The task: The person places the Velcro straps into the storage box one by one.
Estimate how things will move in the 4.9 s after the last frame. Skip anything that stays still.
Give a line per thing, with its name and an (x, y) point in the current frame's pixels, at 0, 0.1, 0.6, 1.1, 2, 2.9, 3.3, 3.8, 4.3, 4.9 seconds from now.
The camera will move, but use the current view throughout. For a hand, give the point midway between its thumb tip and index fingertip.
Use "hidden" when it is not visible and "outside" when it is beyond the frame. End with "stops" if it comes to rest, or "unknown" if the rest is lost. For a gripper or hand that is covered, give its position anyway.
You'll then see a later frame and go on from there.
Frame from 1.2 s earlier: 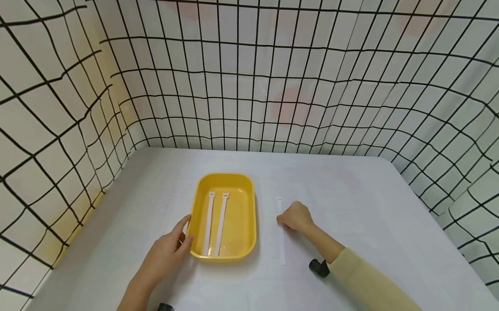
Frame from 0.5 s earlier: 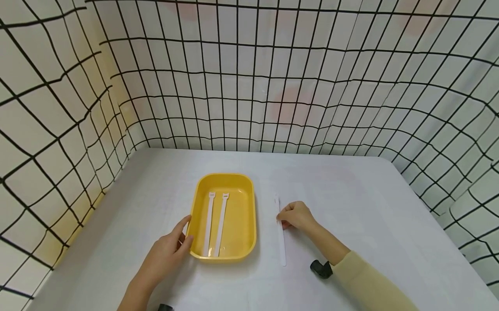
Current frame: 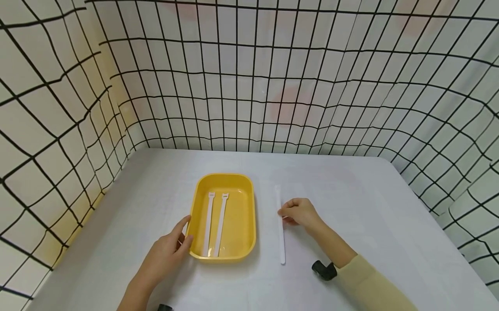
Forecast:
white Velcro strap: (281, 224) (282, 220) (279, 209) (269, 207) (253, 208) (240, 210) (238, 212) (236, 216) (232, 217) (225, 218)
right hand: (284, 211) (284, 207) (282, 196) (272, 194) (257, 195) (246, 197) (244, 198) (241, 202) (237, 204) (231, 206)

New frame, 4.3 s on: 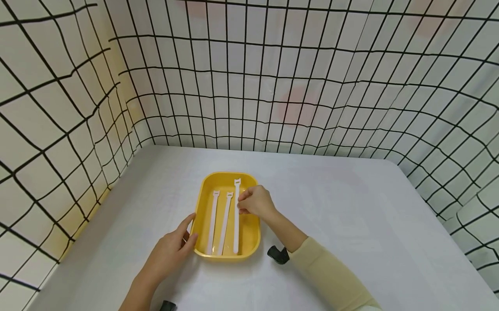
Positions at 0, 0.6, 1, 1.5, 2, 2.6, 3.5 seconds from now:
right hand: (242, 204) (237, 205) (242, 209) (242, 210) (241, 210) (244, 207) (271, 211)

